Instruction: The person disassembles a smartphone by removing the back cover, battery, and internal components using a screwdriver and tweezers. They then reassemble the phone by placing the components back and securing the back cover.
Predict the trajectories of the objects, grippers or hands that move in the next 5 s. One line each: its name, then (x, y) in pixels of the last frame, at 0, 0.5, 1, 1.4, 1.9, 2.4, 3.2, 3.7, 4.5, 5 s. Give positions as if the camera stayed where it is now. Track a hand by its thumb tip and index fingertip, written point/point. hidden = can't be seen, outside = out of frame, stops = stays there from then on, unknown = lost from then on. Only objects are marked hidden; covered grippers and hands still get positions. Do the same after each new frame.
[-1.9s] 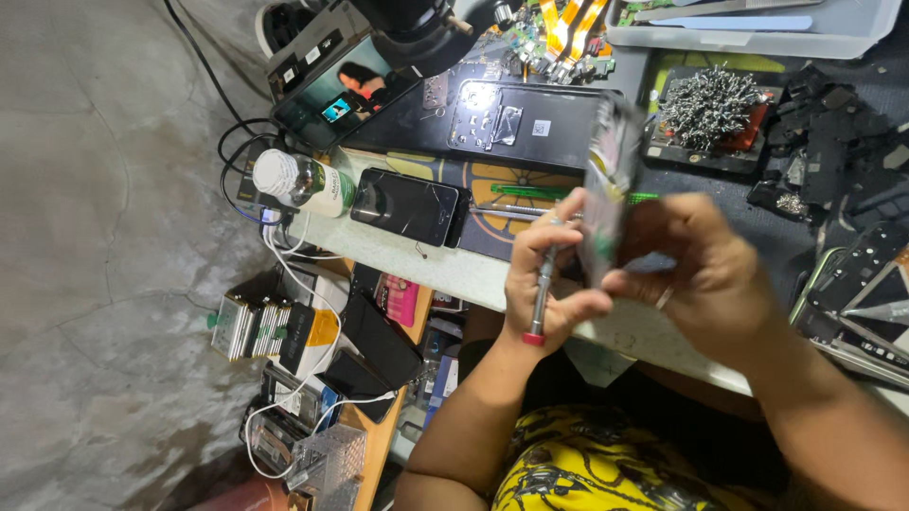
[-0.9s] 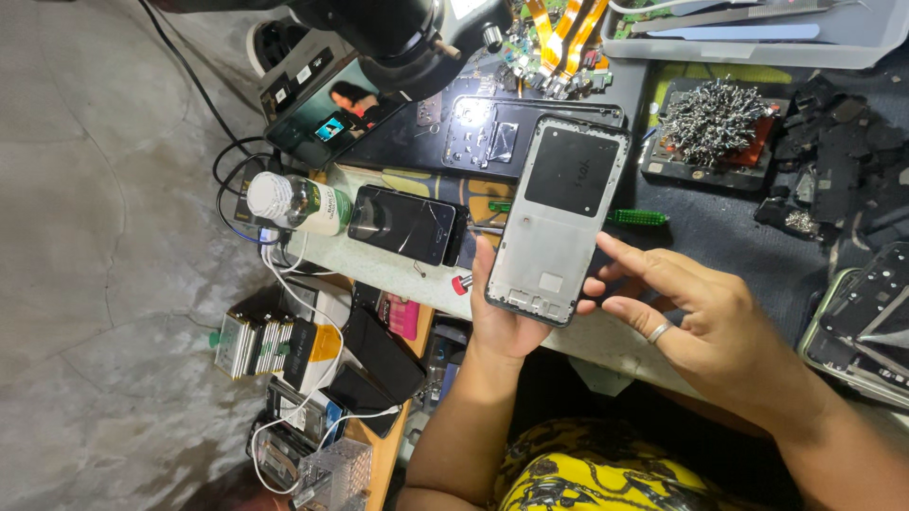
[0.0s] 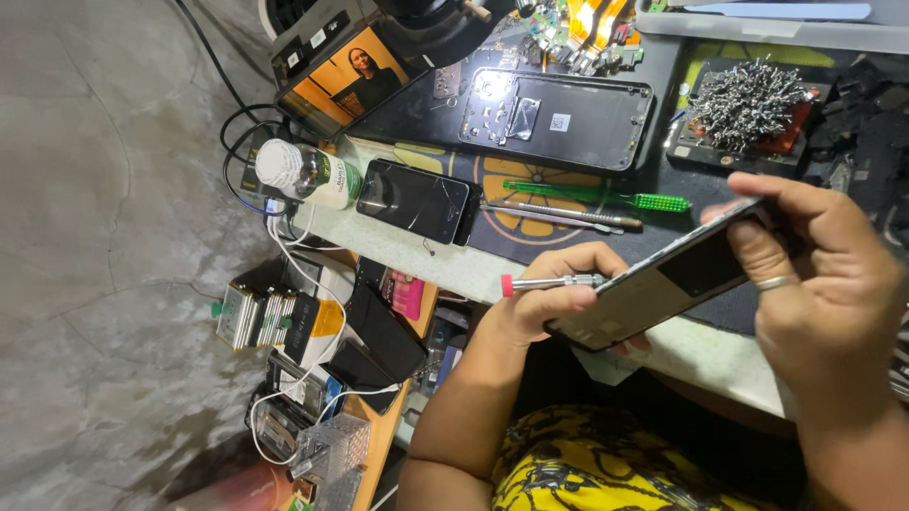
opened smartphone chassis: (662, 275) (663, 295) (648, 243) (767, 280) (776, 292) (798, 287) (658, 329) (664, 322) stops
silver phone battery with yellow edges: hidden hidden hidden (767, 307) (781, 319) (798, 313) hidden hidden hidden hidden
silver screwdriver with red cap: (562, 282) (557, 295) (533, 283) (646, 373) (628, 340) (529, 260) (545, 230) (540, 237) (545, 241) (542, 255)
left hand: (582, 295)/(616, 294) (605, 309)/(614, 300) (584, 275)/(598, 261) (695, 356)/(707, 328) (700, 300)/(692, 271) (533, 230)/(524, 224) (476, 221)/(470, 215) (513, 246)/(523, 219) (508, 248)/(520, 224) (511, 261)/(523, 232)
right hand: (730, 224)/(743, 186) (754, 218)/(737, 195) (713, 229)/(738, 157) (800, 243)/(678, 247) (805, 191)/(672, 222) (853, 211)/(700, 210) (654, 278)/(637, 261) (598, 335)/(595, 275) (598, 343)/(600, 262) (594, 335)/(590, 254)

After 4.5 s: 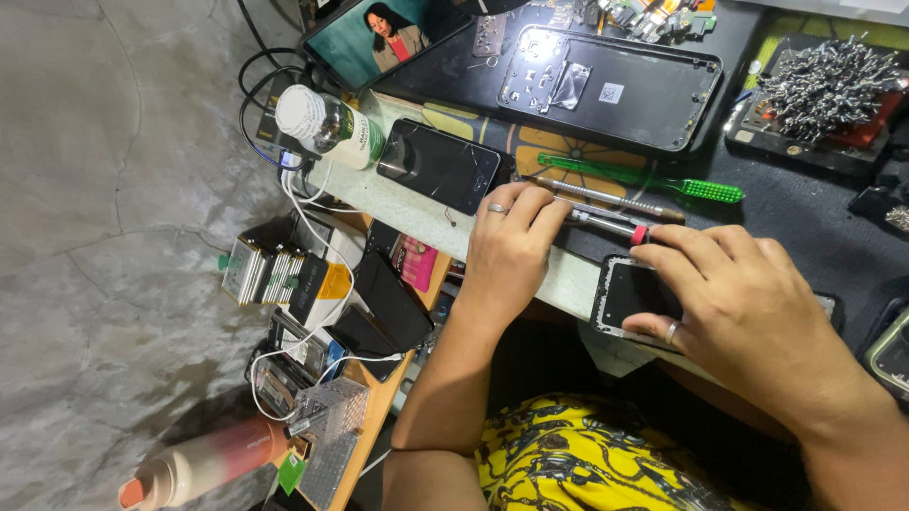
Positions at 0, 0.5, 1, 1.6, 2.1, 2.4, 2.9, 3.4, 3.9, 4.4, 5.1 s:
silver screwdriver with red cap: (589, 220) (582, 235) (569, 210) (573, 195) (530, 190) stops
thin metal pry tool: (596, 210) (596, 210) (596, 210) (636, 224) (638, 223) (627, 228) (507, 237) (538, 265) (572, 280) (593, 287) (614, 284)
left hand: (548, 223)/(565, 199) (549, 238)/(566, 208) (548, 215)/(556, 192) (530, 217)/(552, 189) (528, 225)/(526, 204) (542, 236)/(541, 213) (525, 238)/(513, 233) (577, 254)/(560, 245) (606, 268)/(586, 257) (627, 267)/(609, 264) (634, 262)/(623, 265)
right hand: (633, 332)/(647, 248) (628, 323)/(637, 238) (626, 320)/(648, 228) (672, 261)/(686, 233) (694, 249)/(716, 246) (704, 246)/(720, 240) (653, 339)/(656, 243) (645, 319)/(680, 246) (650, 317)/(682, 245) (654, 322)/(681, 247) (657, 322)/(679, 246)

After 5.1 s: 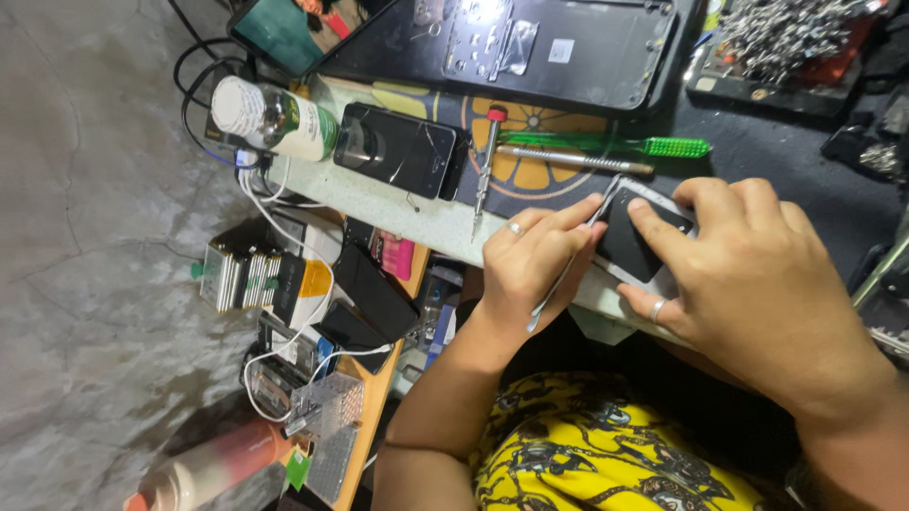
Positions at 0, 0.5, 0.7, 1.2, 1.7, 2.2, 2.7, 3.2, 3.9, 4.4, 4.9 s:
opened smartphone chassis: (685, 278) (703, 259) (699, 261) (699, 252) (696, 253) (694, 254) (670, 257) stops
thin metal pry tool: (572, 255) (531, 281) (536, 283) (515, 268) (520, 273) (526, 289) (507, 302) (510, 298) (511, 284) (505, 289) (500, 293)
left hand: (598, 228)/(583, 233) (562, 253)/(551, 255) (558, 254)/(549, 254) (546, 245)/(530, 244) (554, 243)/(539, 242) (558, 251)/(543, 251) (539, 268)/(524, 270) (540, 270)/(525, 271) (547, 265)/(527, 265) (540, 270)/(523, 269) (536, 269)/(518, 270)
right hand: (629, 288)/(645, 205) (653, 314)/(616, 264) (632, 302)/(608, 251) (645, 303)/(612, 265) (641, 305)/(609, 273) (638, 307)/(608, 273) (626, 321)/(593, 291) (624, 323)/(594, 292) (626, 328)/(595, 296) stops

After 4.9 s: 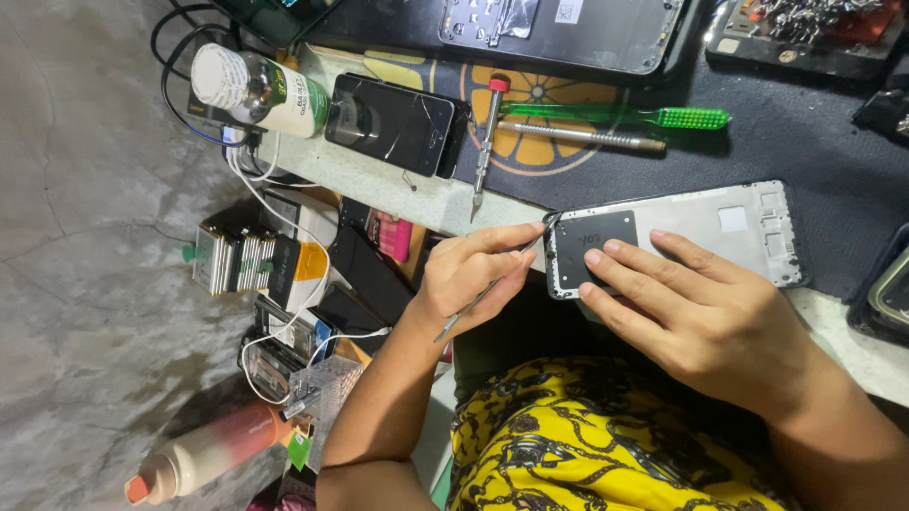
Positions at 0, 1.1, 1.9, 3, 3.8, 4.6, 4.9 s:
opened smartphone chassis: (675, 243) (679, 246) (701, 237) (697, 239) (701, 242) (705, 239) (707, 238)
thin metal pry tool: (496, 281) (527, 263) (630, 238) (677, 202) (689, 200) (694, 214) (690, 205)
left hand: (534, 256)/(515, 257) (562, 242)/(555, 233) (665, 219)/(683, 199) (734, 199)/(746, 185) (738, 194)/(747, 175) (750, 207)/(762, 190) (737, 200)/(750, 180)
right hand: (632, 317)/(594, 287) (627, 320)/(597, 285) (633, 315)/(610, 292) (639, 310)/(613, 284) stops

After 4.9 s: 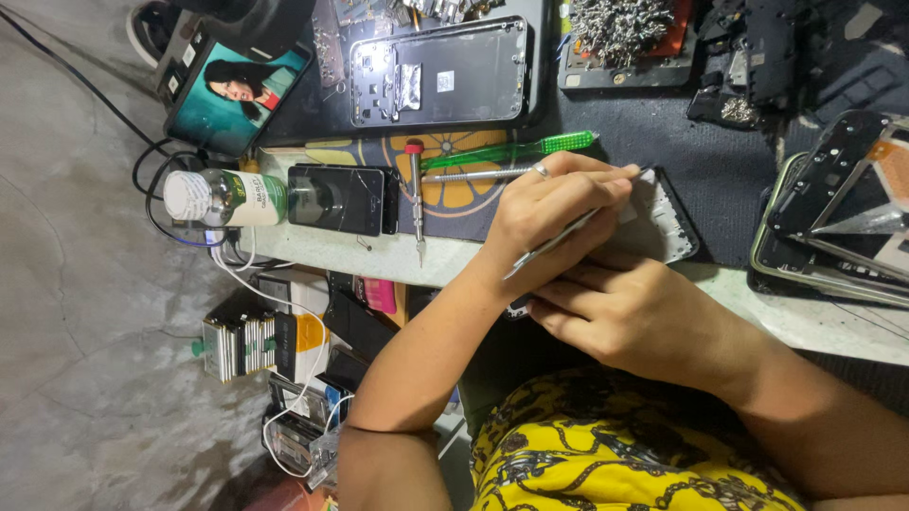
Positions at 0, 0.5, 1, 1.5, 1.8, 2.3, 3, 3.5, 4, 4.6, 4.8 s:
opened smartphone chassis: (602, 248) (583, 248) (548, 230) (540, 244) (542, 239) (537, 240) (537, 228) (542, 249) (536, 252) (549, 251) (545, 251)
silver phone battery with yellow edges: hidden hidden (554, 235) (553, 244) (554, 238) (550, 239) (552, 254) (517, 248) (507, 254) (529, 242) (529, 241)
thin metal pry tool: (574, 226) (484, 267) (427, 269) (411, 265) (411, 274) (408, 275) (506, 339) (471, 191) (477, 193) (484, 195) (501, 174)
left hand: (612, 212)/(612, 195) (533, 284)/(537, 259) (469, 255)/(458, 235) (437, 246)/(428, 215) (427, 237)/(427, 213) (422, 241)/(425, 216) (545, 288)/(508, 242) (514, 223)/(516, 202) (371, 318)/(382, 244) (503, 191)/(481, 201) (498, 178)/(489, 171)
right hand: (564, 325)/(538, 308) (559, 320)/(532, 303) (586, 238)/(613, 185) (616, 241)/(627, 163) (629, 226)/(640, 162) (640, 229)/(641, 167) (597, 275)/(637, 220) (575, 272)/(636, 280) (524, 312)/(520, 253) (532, 293)/(519, 265) (538, 300)/(526, 259)

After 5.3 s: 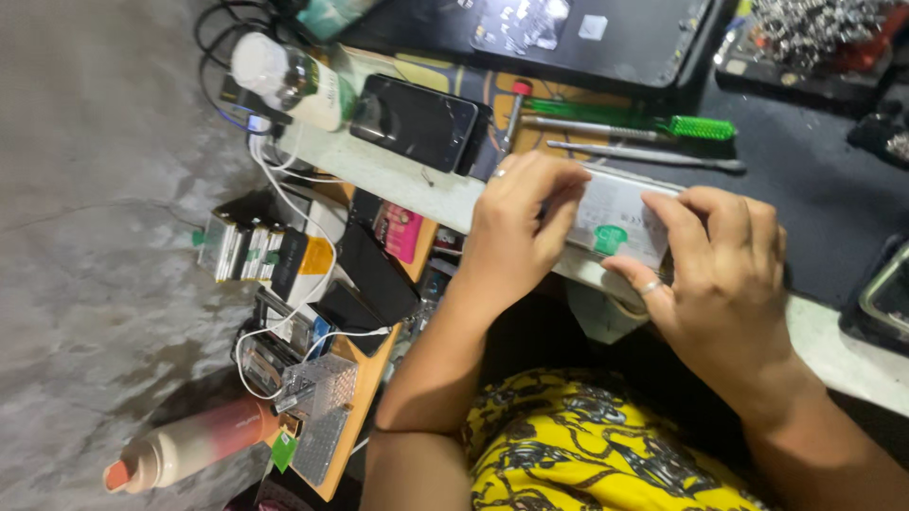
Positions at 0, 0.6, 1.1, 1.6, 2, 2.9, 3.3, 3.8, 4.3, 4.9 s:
opened smartphone chassis: (656, 227) (652, 226) (652, 225) (647, 229) (643, 223) (672, 216) (666, 223) (666, 243) (687, 209) hidden
silver phone battery with yellow edges: (621, 217) (621, 216) (621, 215) (619, 212) (617, 214) (645, 213) (639, 220) (535, 277) (637, 190) (723, 235)
left hand: (577, 195)/(582, 177) (609, 250)/(599, 230) (608, 245)/(605, 216) (615, 248)/(610, 233) (598, 274)/(608, 261) (622, 284)/(635, 269) (621, 282)/(624, 275) (506, 231)/(504, 212) (596, 188)/(584, 189) (655, 212)/(647, 200)
right hand: (619, 272)/(656, 202) (623, 269)/(660, 194) (624, 269)/(658, 202) (629, 274)/(632, 229) (638, 276)/(629, 252) (682, 276)/(688, 213) (679, 282)/(704, 196) (669, 284)/(692, 195) (656, 335)/(670, 231) (743, 244)/(828, 195)

